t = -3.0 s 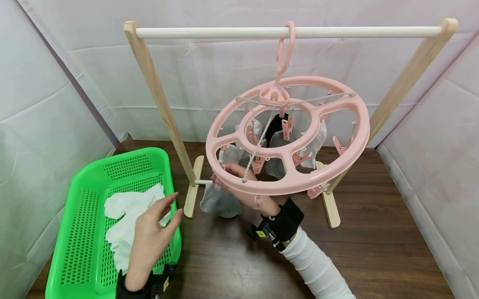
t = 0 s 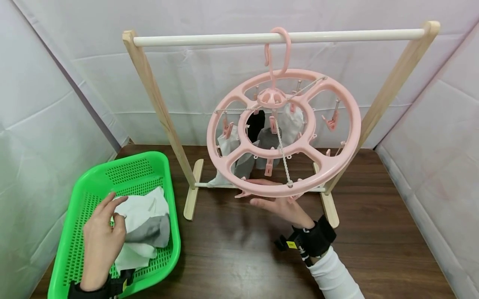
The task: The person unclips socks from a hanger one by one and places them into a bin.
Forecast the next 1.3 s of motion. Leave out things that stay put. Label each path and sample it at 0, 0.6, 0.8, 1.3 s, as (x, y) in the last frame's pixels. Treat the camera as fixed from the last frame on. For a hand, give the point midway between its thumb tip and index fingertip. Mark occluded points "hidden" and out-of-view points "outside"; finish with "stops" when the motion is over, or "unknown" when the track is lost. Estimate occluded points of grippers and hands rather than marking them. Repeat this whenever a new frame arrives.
left hand: (128, 201) (145, 200) (150, 203) (161, 205)
right hand: (248, 192) (276, 183) (282, 175) (307, 153)

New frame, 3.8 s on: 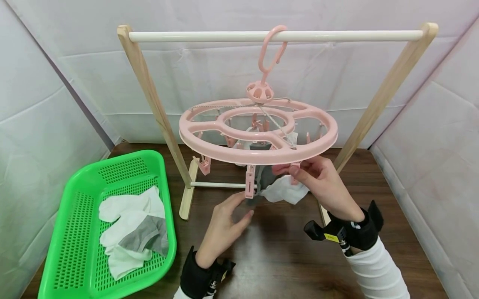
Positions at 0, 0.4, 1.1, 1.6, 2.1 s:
pink round clip hanger: (258, 129) (254, 126) (256, 124) (258, 125) (271, 130)
white sock: (285, 190) (276, 193) (254, 210) (236, 209) (185, 206)
left hand: (255, 201) (268, 190) (252, 194) (231, 197) (180, 195)
right hand: (285, 164) (273, 170) (280, 167) (287, 170) (283, 176)

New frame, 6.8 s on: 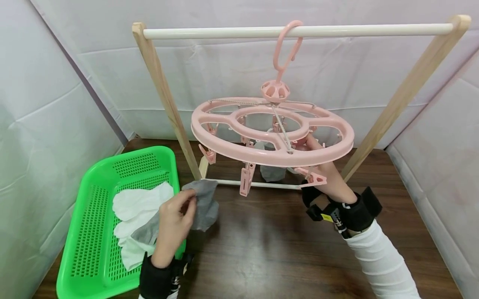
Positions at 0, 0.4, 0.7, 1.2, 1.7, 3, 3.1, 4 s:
pink round clip hanger: (272, 130) (274, 131) (278, 130) (280, 125) (281, 127) (274, 125) (271, 124) (264, 122)
gray sock: (202, 204) (159, 212) (149, 218) (156, 231) stops
left hand: (200, 195) (160, 195) (143, 195) (149, 197) (160, 197) (188, 195) (192, 195) (241, 197)
right hand: (301, 162) (303, 154) (298, 154) (303, 175) (341, 149) (314, 138) (310, 140) (291, 172)

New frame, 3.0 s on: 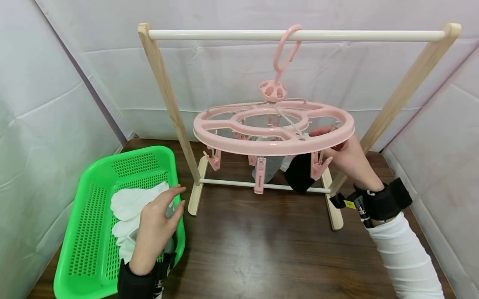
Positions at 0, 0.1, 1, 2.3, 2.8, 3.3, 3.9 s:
pink round clip hanger: (274, 126) (271, 125) (265, 122) (265, 120) (265, 118) (270, 118) (269, 117)
black sock: (301, 174) (301, 174) (301, 174) (266, 203) (255, 199) (235, 197) (160, 202)
left hand: (188, 194) (193, 195) (242, 197) (261, 196) (247, 190) (226, 187) (146, 185)
right hand: (313, 140) (309, 141) (291, 172) (257, 172) (261, 178) (268, 173) (271, 176)

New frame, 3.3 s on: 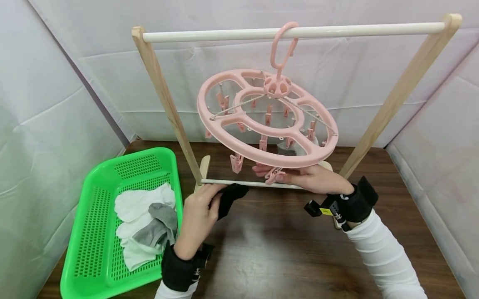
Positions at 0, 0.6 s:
black sock: (230, 199) (158, 204)
left hand: (226, 187) (146, 187)

